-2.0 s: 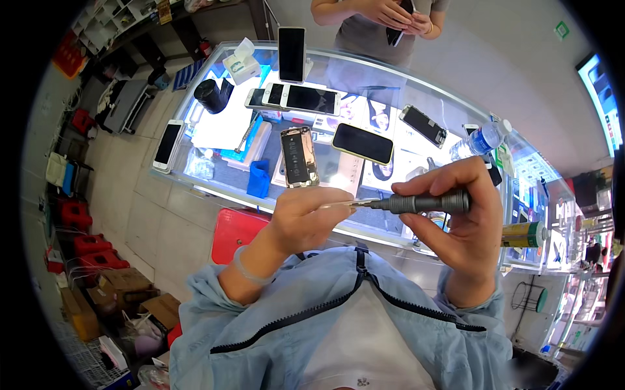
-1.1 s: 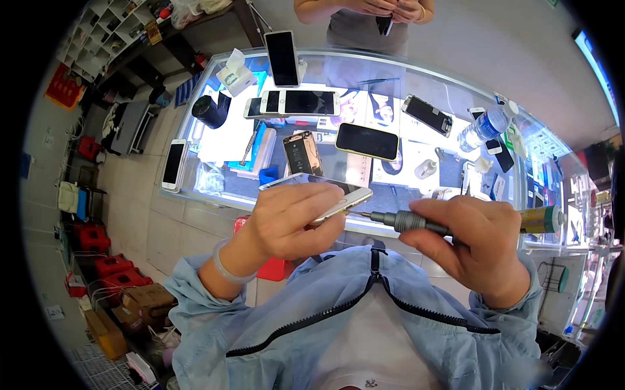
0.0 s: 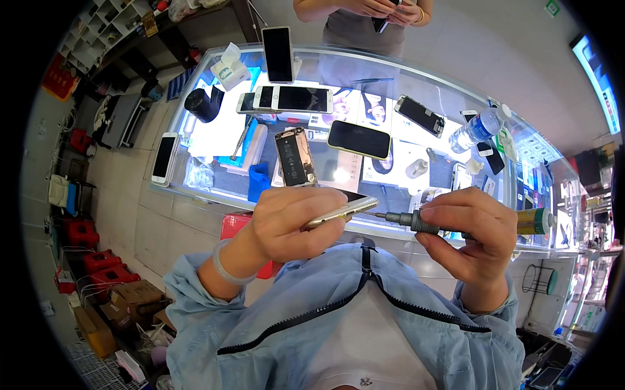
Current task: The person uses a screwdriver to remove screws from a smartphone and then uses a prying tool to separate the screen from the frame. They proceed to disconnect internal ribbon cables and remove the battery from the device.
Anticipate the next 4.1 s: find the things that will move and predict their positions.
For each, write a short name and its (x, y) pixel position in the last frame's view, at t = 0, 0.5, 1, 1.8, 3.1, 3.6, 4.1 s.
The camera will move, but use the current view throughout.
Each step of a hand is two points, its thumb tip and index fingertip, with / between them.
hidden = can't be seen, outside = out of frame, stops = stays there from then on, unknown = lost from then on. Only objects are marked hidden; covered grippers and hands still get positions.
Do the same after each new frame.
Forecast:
white smartphone: (335, 205) (335, 204) (337, 206) (338, 203) (347, 198) (352, 200) (361, 192)
gray precision screwdriver: (426, 222) (416, 208) (404, 211) (422, 207) (373, 162) (357, 165) (363, 157)
left hand: (342, 219)/(339, 220) (338, 217)/(339, 214) (338, 217)/(339, 213) (341, 210)/(341, 210) (344, 206)/(340, 203) (338, 209)/(345, 204) (352, 196)/(353, 191)
right hand: (421, 233)/(426, 216) (404, 225)/(415, 205) (399, 237)/(405, 210) (409, 220)/(429, 198) (374, 202)/(372, 189) (362, 205)/(364, 191) (370, 190)/(372, 181)

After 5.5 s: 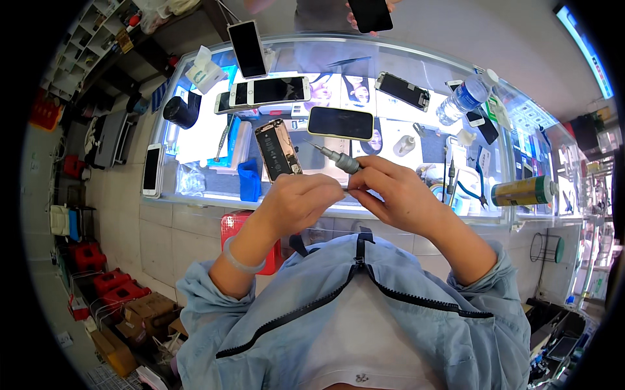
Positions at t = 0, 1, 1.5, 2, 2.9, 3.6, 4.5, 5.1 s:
white smartphone: (345, 189) (330, 201) (337, 197) (341, 199) (342, 198) (344, 199) (348, 202) (351, 204)
gray precision screwdriver: (345, 162) (448, 200) (422, 187) (418, 185) (419, 185) (421, 180) (443, 179) (394, 205)
left hand: (334, 199)/(338, 194) (334, 208)/(327, 207) (339, 205)/(333, 204) (341, 206)/(337, 207) (335, 208)/(339, 203) (340, 210)/(341, 205) (346, 211)/(342, 209) (342, 215)/(346, 209)
right hand: (357, 196)/(357, 187) (426, 223)/(426, 192) (425, 198)/(483, 151) (413, 195)/(471, 154) (413, 196)/(468, 156) (398, 204)/(450, 156) (407, 193)/(487, 146) (364, 208)/(363, 170)

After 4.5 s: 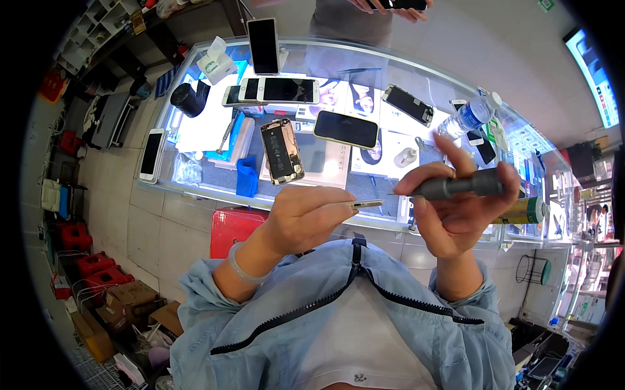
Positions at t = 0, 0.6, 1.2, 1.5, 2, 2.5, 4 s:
white smartphone: (353, 204) (355, 207) (341, 203) (341, 203) (344, 211) (334, 218) (345, 212)
gray precision screwdriver: (449, 187) (397, 210) (381, 168) (401, 159) (427, 197) (416, 207) (448, 193)
left hand: (349, 212)/(348, 209) (345, 216)/(350, 211) (334, 210)/(332, 204) (333, 209)/(331, 205) (339, 220)/(339, 215) (345, 228)/(340, 223) (344, 223)/(345, 217)
right hand: (413, 199)/(492, 160) (367, 211)/(371, 174) (379, 172)/(379, 161) (391, 157)/(388, 159) (397, 207)/(433, 149) (370, 226)/(447, 174) (411, 201)/(468, 166)

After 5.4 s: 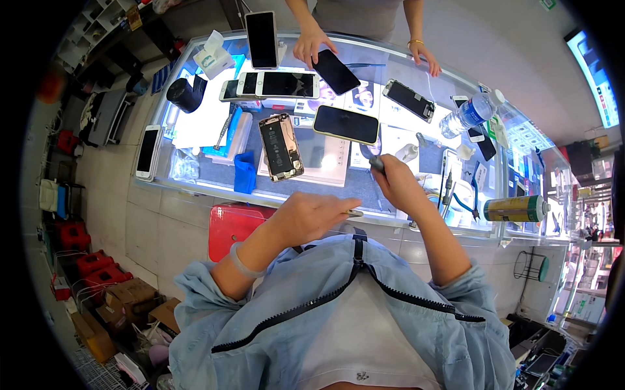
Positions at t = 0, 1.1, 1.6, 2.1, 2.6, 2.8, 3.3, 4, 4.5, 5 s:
white smartphone: (350, 213) (337, 206) (340, 204) (341, 208) (343, 215) (344, 216) (332, 210) (311, 192) (312, 190) (321, 191)
gray precision screwdriver: (375, 161) (382, 158) (394, 155) (384, 215) (391, 238) (393, 242) (389, 225) (370, 193) (379, 193) (379, 193)
left hand: (343, 219)/(352, 207) (330, 209)/(333, 204) (330, 209)/(333, 201) (340, 215)/(334, 203) (330, 224)/(331, 217) (331, 222)/(330, 216) (307, 255)/(326, 180) (320, 222)/(321, 170) (322, 218)/(321, 166) (323, 219)/(327, 168)
right hand: (375, 176)/(377, 169) (378, 162)/(384, 162) (384, 157)/(386, 156) (352, 219)/(355, 200) (362, 221)/(363, 208) (363, 223)/(364, 210) (348, 222)/(348, 211) (371, 203)/(366, 188) (421, 166)/(420, 160) (424, 150)/(416, 133)

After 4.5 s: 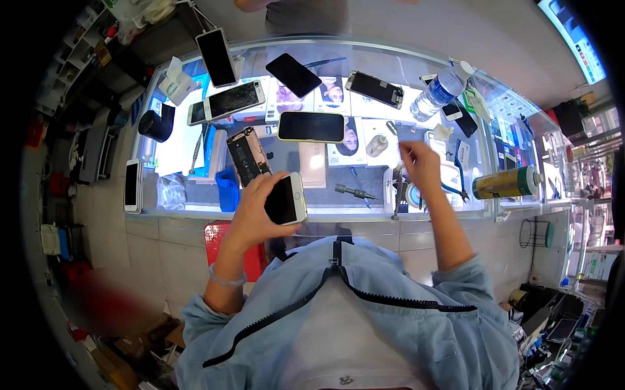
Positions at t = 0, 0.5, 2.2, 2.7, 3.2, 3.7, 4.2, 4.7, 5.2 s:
white smartphone: (283, 199) (292, 199) (245, 181) (236, 189) (229, 201) (230, 203) stops
small metal prying blade: (392, 128) (394, 128) (323, 195) (313, 187) (309, 201) (310, 204) (312, 206) (311, 209) (305, 207)
left hand: (297, 225)/(288, 174) (299, 226)/(294, 175) (242, 177)/(247, 148) (235, 194)/(240, 156) (236, 216)/(236, 170) (237, 216)/(238, 172) (241, 217)/(239, 172) (246, 221)/(243, 175) (246, 212)/(250, 173)
right hand: (397, 155)/(395, 150) (400, 137)/(389, 122) (332, 189)/(339, 185) (334, 192)/(325, 177) (331, 203)/(329, 193) (332, 205)/(329, 198) (335, 207)/(333, 199) (330, 208)/(328, 204) (318, 212)/(316, 197)

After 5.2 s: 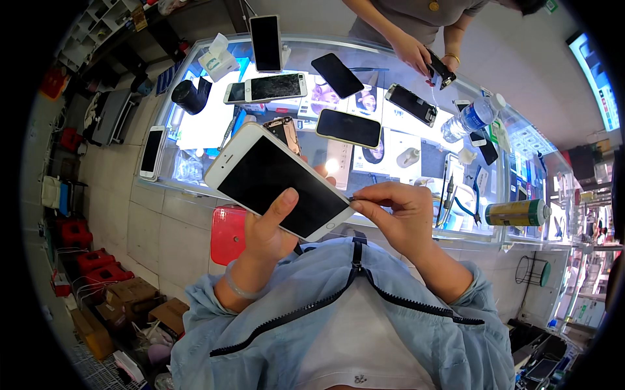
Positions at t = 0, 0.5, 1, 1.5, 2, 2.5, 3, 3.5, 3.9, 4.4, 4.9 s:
white smartphone: (279, 183) (291, 168) (288, 171) (279, 173) (283, 179) (290, 178) (288, 181) (299, 176) (306, 178) (310, 178) (308, 184)
small metal prying blade: (351, 200) (347, 189) (346, 187) (334, 185) (341, 189) (334, 178) (334, 182) (347, 175) (349, 167) stops
left hand: (292, 195)/(298, 158) (289, 157)/(291, 144) (277, 158)/(290, 146) (277, 166)/(276, 149) (277, 174)/(278, 154) (288, 172)/(285, 150) (291, 179)/(285, 153) (302, 173)/(302, 148) (296, 168)/(307, 150) (262, 171)/(305, 150) (262, 164)/(308, 149)
right hand: (356, 208)/(356, 194) (346, 192)/(344, 185) (344, 194)/(344, 184) (339, 191)/(341, 184) (339, 196)/(337, 188) (338, 187)/(340, 177) (340, 188)/(343, 181) (345, 183)/(343, 177) (349, 177)/(352, 169) (343, 171)/(347, 166) (344, 173)/(343, 167)

